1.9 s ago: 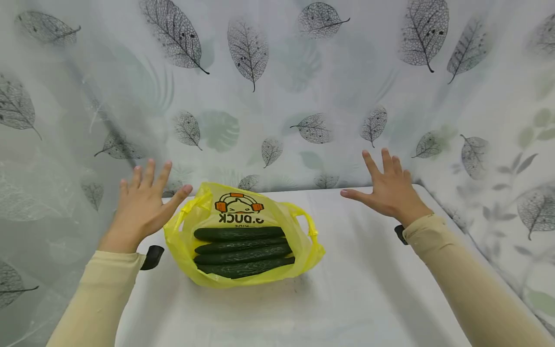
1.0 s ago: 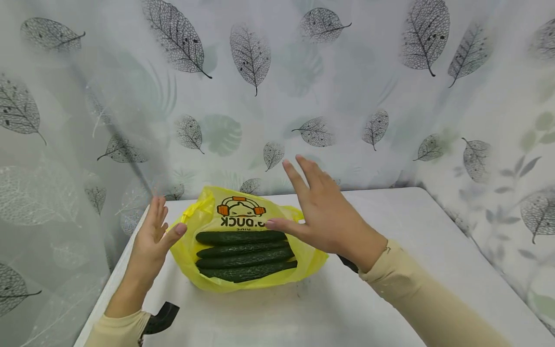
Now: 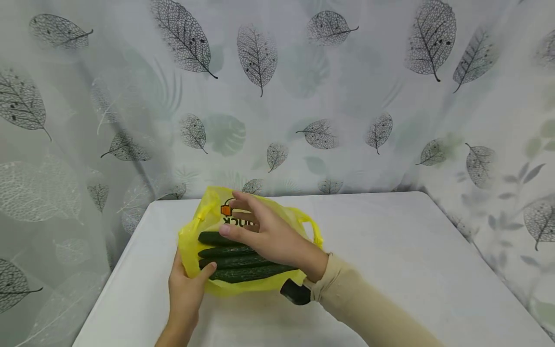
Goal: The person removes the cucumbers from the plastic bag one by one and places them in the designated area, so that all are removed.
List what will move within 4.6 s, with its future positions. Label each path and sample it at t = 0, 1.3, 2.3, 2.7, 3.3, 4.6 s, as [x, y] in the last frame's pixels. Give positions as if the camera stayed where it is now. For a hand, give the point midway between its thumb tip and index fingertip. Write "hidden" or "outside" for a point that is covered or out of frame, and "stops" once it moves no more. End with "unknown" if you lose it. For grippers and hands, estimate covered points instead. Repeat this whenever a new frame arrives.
left hand: [206, 252] [201, 254] [202, 256] [200, 260] [203, 267] [197, 276]
right hand: [229, 208] [246, 254] [248, 277] stops

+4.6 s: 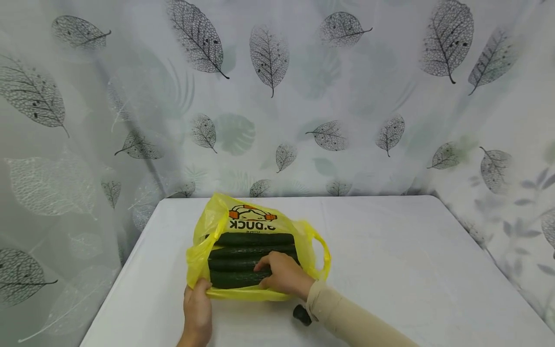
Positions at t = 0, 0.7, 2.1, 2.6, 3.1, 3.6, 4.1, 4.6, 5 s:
yellow plastic bag: [254, 248] [252, 250] [244, 252] [240, 252] [238, 248] [238, 246] [242, 246] stops
green cucumber: [251, 280] [252, 273] [248, 261] [245, 260] [238, 260] [228, 257] [225, 238] [261, 191] [293, 157]
left hand: [206, 274] [205, 270] [194, 267] [192, 261] [188, 254] [187, 250] [189, 253] [191, 257] [191, 258]
right hand: [258, 280] [259, 275] [262, 264] [261, 263] [257, 263] [252, 262] [254, 249] [278, 218] [309, 187]

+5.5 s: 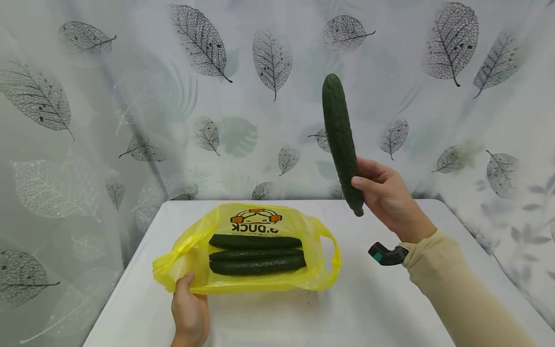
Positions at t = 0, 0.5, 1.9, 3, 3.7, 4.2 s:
green cucumber: [341, 145] [359, 180] [374, 243] [376, 247] [382, 248] [382, 248]
right hand: [352, 171] [372, 194] [391, 244] [390, 248] [381, 238] [355, 210]

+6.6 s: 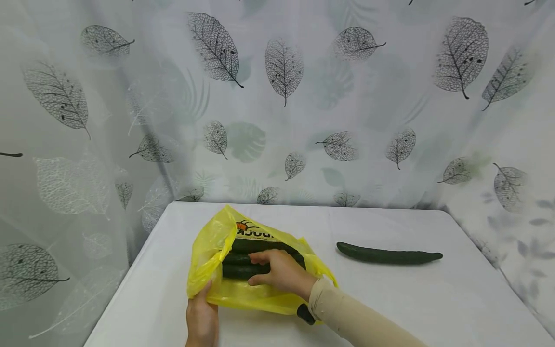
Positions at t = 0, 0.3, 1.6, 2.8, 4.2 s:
green cucumber: [261, 272] [262, 272] [262, 279] [261, 275] [260, 231]
right hand: [250, 269] [254, 272] [264, 281] [269, 278] [262, 245]

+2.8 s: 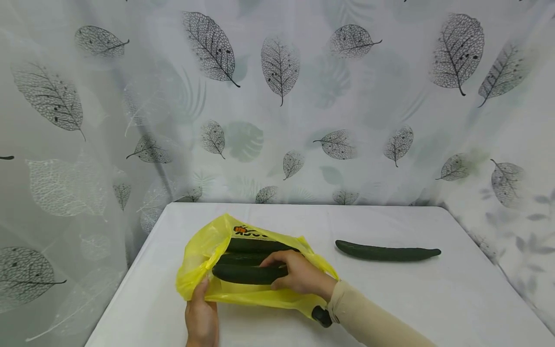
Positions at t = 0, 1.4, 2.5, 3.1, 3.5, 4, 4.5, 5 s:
green cucumber: [259, 275] [258, 231] [316, 213] [335, 226] [353, 238] [374, 253] [392, 263] [395, 264]
left hand: [205, 269] [206, 268] [207, 268] [207, 267] [208, 267] [210, 268] [211, 262] [210, 257]
right hand: [267, 277] [259, 245] [313, 214] [333, 226] [353, 240] [372, 254] [390, 265] [392, 265]

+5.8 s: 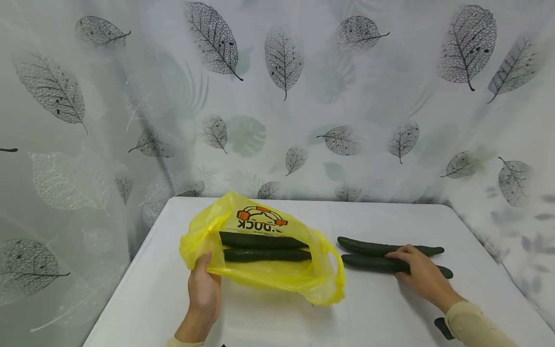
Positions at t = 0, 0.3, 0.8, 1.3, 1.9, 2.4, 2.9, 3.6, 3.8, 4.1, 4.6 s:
right hand: [394, 267] [396, 266] [398, 261] [368, 245] [321, 230] [273, 232] [249, 234] [245, 242] [249, 243] [253, 247] [253, 258]

